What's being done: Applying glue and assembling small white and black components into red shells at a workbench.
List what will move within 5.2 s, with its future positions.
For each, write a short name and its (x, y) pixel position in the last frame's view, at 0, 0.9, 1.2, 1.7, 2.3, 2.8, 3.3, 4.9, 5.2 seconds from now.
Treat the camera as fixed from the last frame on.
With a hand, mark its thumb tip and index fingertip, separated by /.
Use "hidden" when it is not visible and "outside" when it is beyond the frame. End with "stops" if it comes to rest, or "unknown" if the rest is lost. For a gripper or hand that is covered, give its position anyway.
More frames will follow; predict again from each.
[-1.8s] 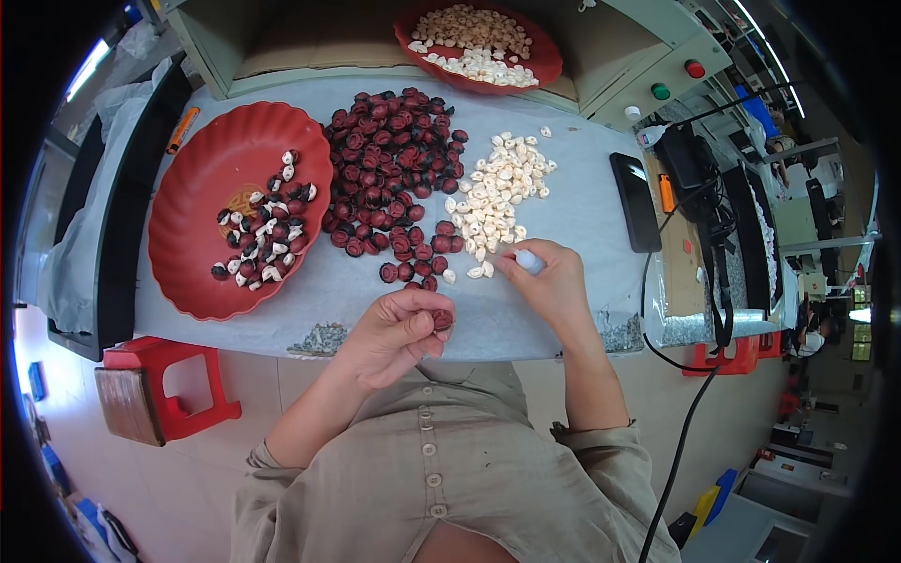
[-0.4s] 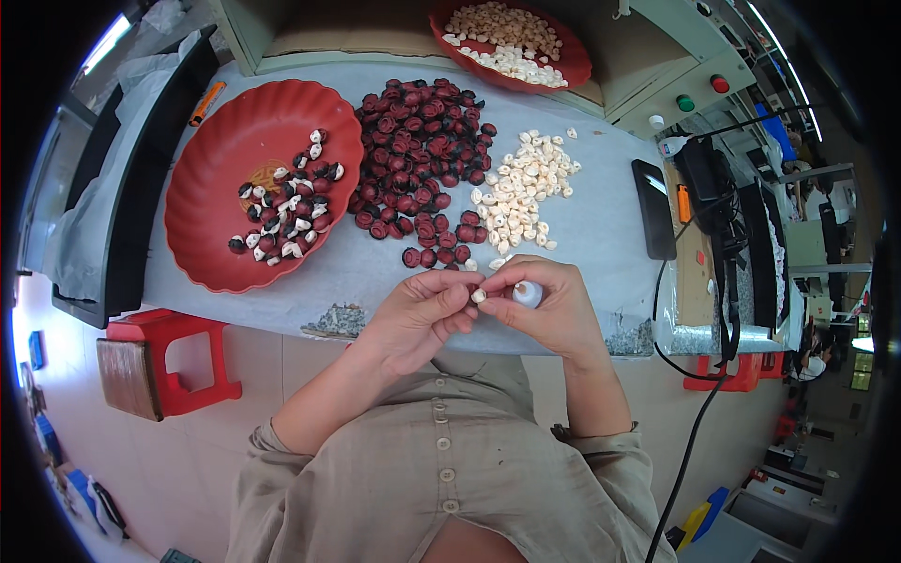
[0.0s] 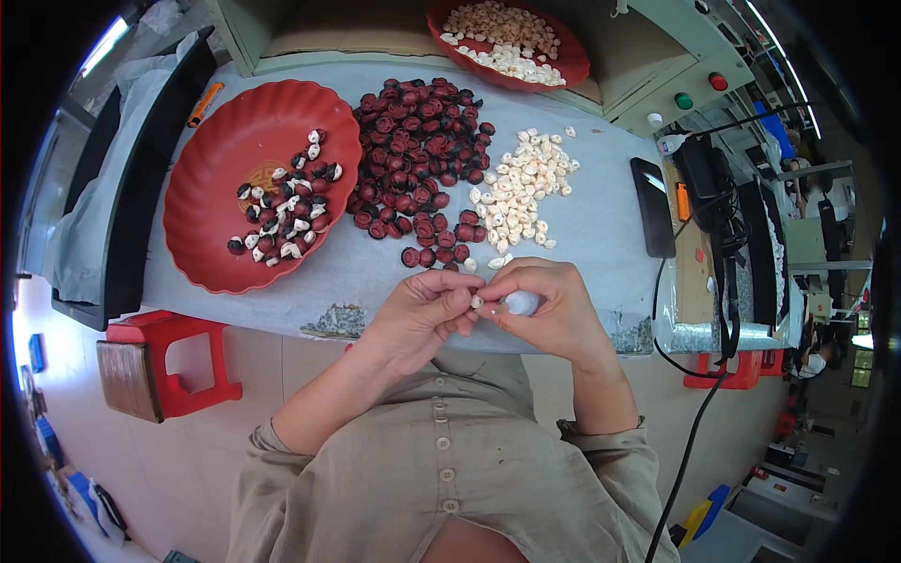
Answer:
translucent glue bottle: (521, 303) (562, 288) (564, 290) (555, 280) (555, 281) (543, 300) (534, 303) (538, 326) (541, 292)
dark red round shell: (410, 256) (410, 256) (410, 256) (425, 262) (445, 269) (442, 280) (441, 284) stops
left hand: (460, 290)/(478, 280) (477, 316)/(484, 299) (375, 264)/(379, 234) (401, 263)/(401, 246) (425, 264)/(444, 250) (418, 275)/(444, 261) (416, 282)/(443, 266) stops
right hand: (488, 314)/(486, 295) (526, 284)/(534, 278) (528, 284)/(536, 278) (555, 272)/(556, 255) (552, 288)/(560, 261) (538, 308)/(552, 279) (518, 314)/(538, 285) (511, 332)/(544, 301) (543, 299)/(546, 275)

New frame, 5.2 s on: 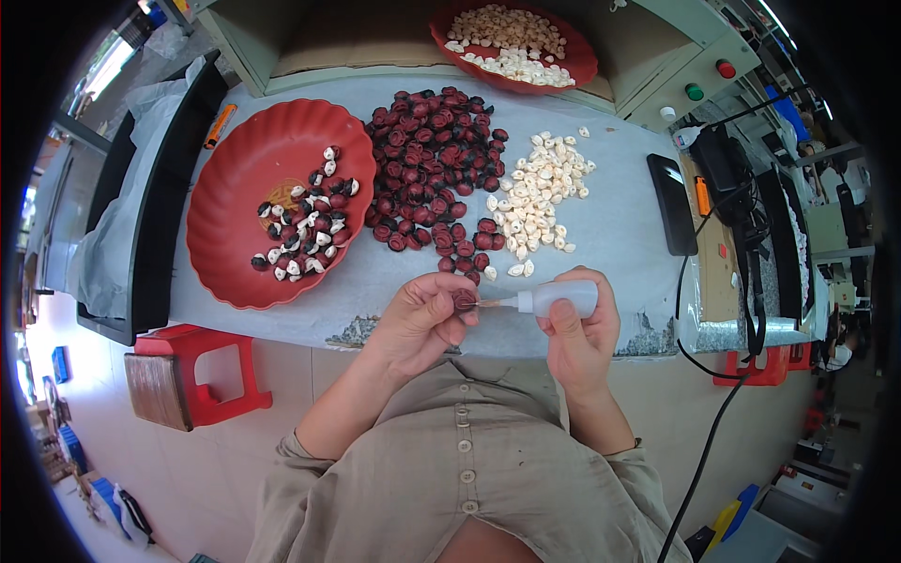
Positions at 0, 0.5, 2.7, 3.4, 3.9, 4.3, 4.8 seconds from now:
translucent glue bottle: (559, 298) (554, 298) (565, 282) (538, 305) (534, 306) (576, 281) (574, 288)
dark red round shell: (463, 300) (464, 301) (468, 307) (481, 301) (479, 303) (484, 309) hidden
small white plastic piece: (529, 267) (529, 267) (535, 281) (489, 303) (487, 306) (484, 315) (472, 316)
left hand: (439, 296)/(465, 281) (442, 299)/(466, 286) (450, 305)/(471, 292) (468, 290)/(486, 287) (472, 297)/(484, 288) (481, 319)/(490, 298) (473, 321)/(480, 304)
right hand: (560, 305)/(564, 281) (552, 300)/(558, 278) (546, 287)/(548, 275) (503, 313)/(498, 296) (496, 317)/(494, 301) (577, 277)/(581, 254) (575, 283)/(579, 260)

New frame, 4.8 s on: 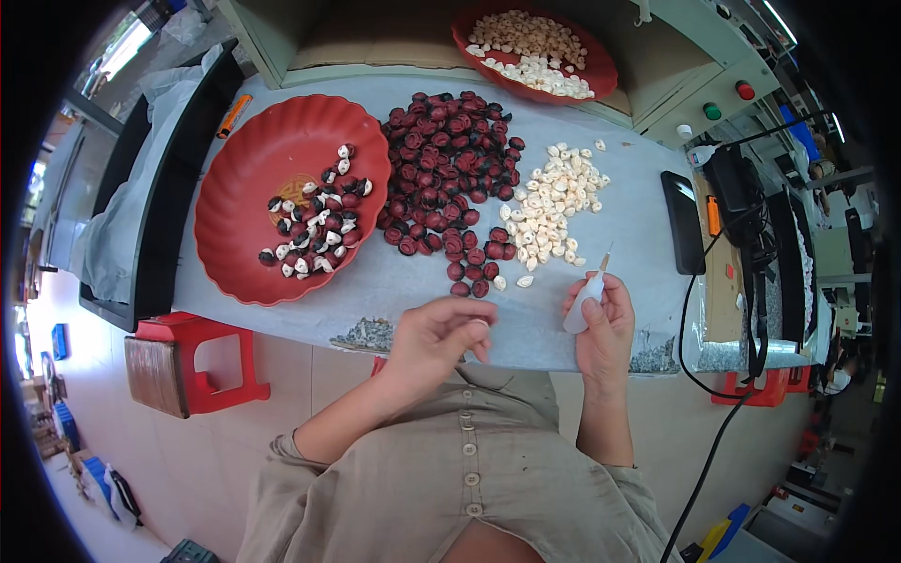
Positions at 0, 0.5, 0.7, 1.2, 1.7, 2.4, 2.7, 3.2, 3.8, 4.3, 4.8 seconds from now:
translucent glue bottle: (584, 303) (591, 304) (590, 303) (585, 306) (562, 326) (557, 325) (553, 332) (552, 337) (561, 342) (563, 321) (564, 318)
dark red round shell: (460, 290) (460, 290) (466, 286) (465, 285) (474, 292) (476, 297) (477, 297) (476, 295) (477, 297) stops
left hand: (482, 329)/(490, 312) (447, 294)/(439, 279) (466, 294)/(457, 280) (447, 286)/(463, 266) (453, 287)/(480, 272) (459, 292)/(485, 279) stops
right hand: (585, 298)/(591, 276) (600, 299)/(598, 272) (599, 295)/(592, 272) (582, 320)/(587, 293) (555, 332)/(563, 311) (539, 334)/(559, 311) (534, 339)/(557, 315) (529, 340)/(559, 317) (537, 346)/(570, 320) (557, 324)/(563, 309) (549, 325)/(566, 306)

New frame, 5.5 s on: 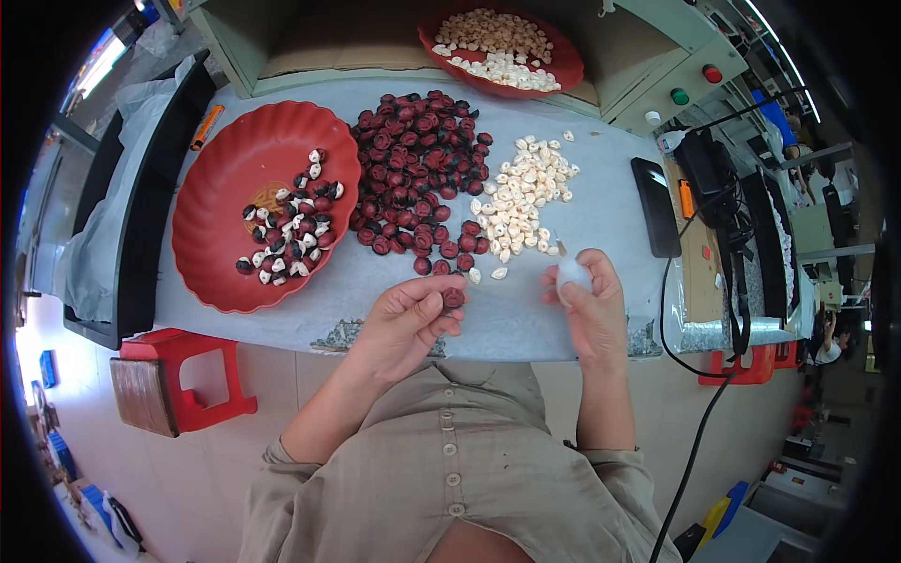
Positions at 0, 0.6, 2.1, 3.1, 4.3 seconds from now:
translucent glue bottle: (572, 279) (531, 281) (513, 299) (555, 287) (547, 289)
small white plastic piece: (500, 273) (497, 275) (459, 298) (457, 300) hidden
left hand: (435, 296)/(459, 280) (431, 297)/(454, 281) (448, 291)/(471, 278) (456, 299)/(469, 277) (455, 295)/(456, 266)
right hand: (560, 283)/(573, 260) (511, 276)/(516, 269) (478, 302)/(475, 287) (518, 297)/(530, 261) (535, 289)/(541, 259)

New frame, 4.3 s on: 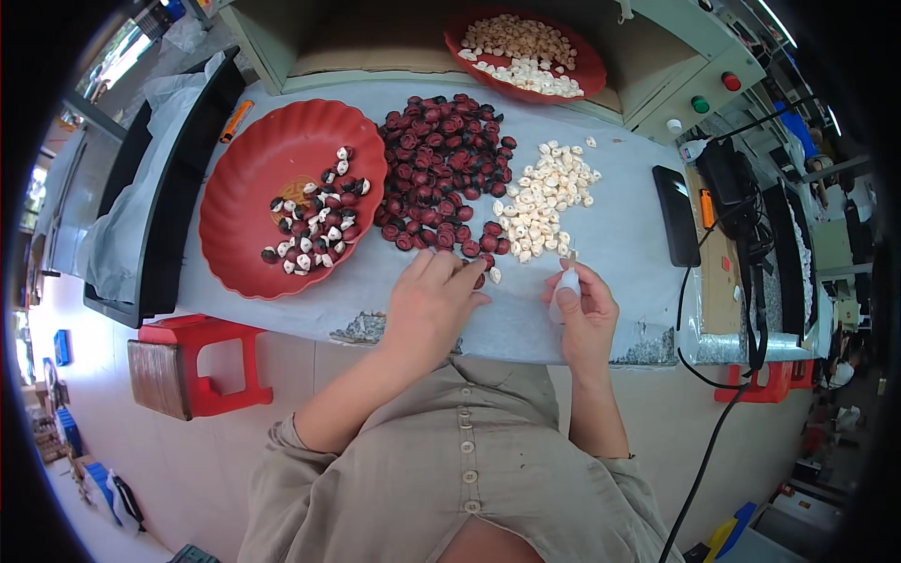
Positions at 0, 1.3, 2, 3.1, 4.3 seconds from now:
translucent glue bottle: (566, 293) (567, 307) (555, 319) (549, 334) (559, 308)
left hand: (475, 294)/(477, 265) (448, 293)/(470, 270) stops
right hand: (554, 292)/(561, 262) (573, 312)/(570, 288) (551, 326)/(561, 300) (526, 343)/(556, 314) (563, 306)/(563, 292)

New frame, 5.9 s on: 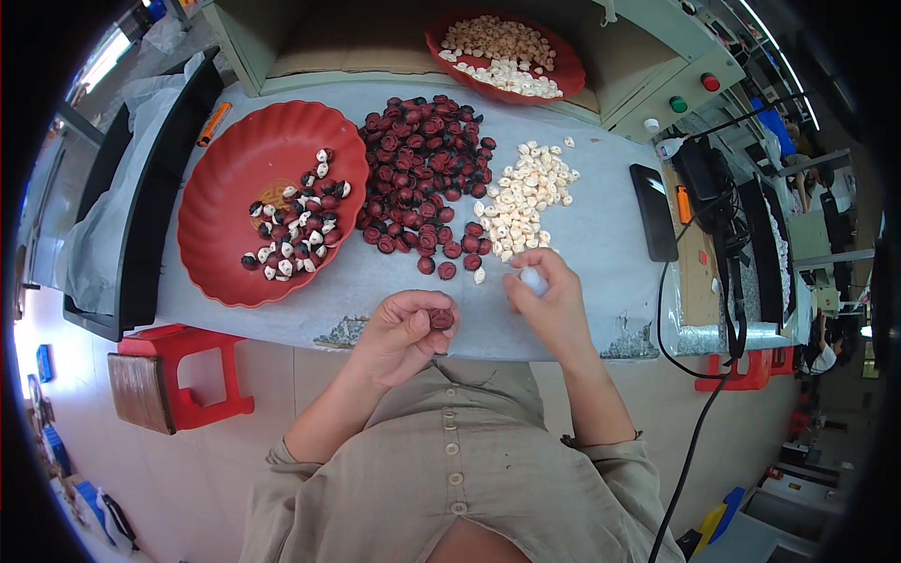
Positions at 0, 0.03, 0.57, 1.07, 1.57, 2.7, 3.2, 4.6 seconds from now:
translucent glue bottle: (534, 280) (527, 280) (535, 296) (528, 297) (527, 294) (516, 296) (518, 294) (556, 293)
dark red round shell: (441, 320) (440, 320) (445, 318) (448, 316) (467, 301) stops
small white plastic piece: (480, 276) (480, 276) (496, 294) (497, 298) (479, 302) (473, 309) (474, 305) (467, 313)
left hand: (417, 315)/(443, 298) (417, 315)/(442, 298) (422, 316)/(445, 301) (425, 314)/(447, 299) (451, 294)/(471, 286) (464, 300)/(475, 292) (459, 294)/(472, 287) (466, 313)/(473, 295)
right hand: (507, 278)/(515, 267) (501, 277)/(509, 267) (508, 296)/(513, 287) (511, 301)/(514, 286) (492, 311)/(493, 296) (487, 317)/(488, 299) (483, 314)/(484, 296) (524, 304)/(529, 289)

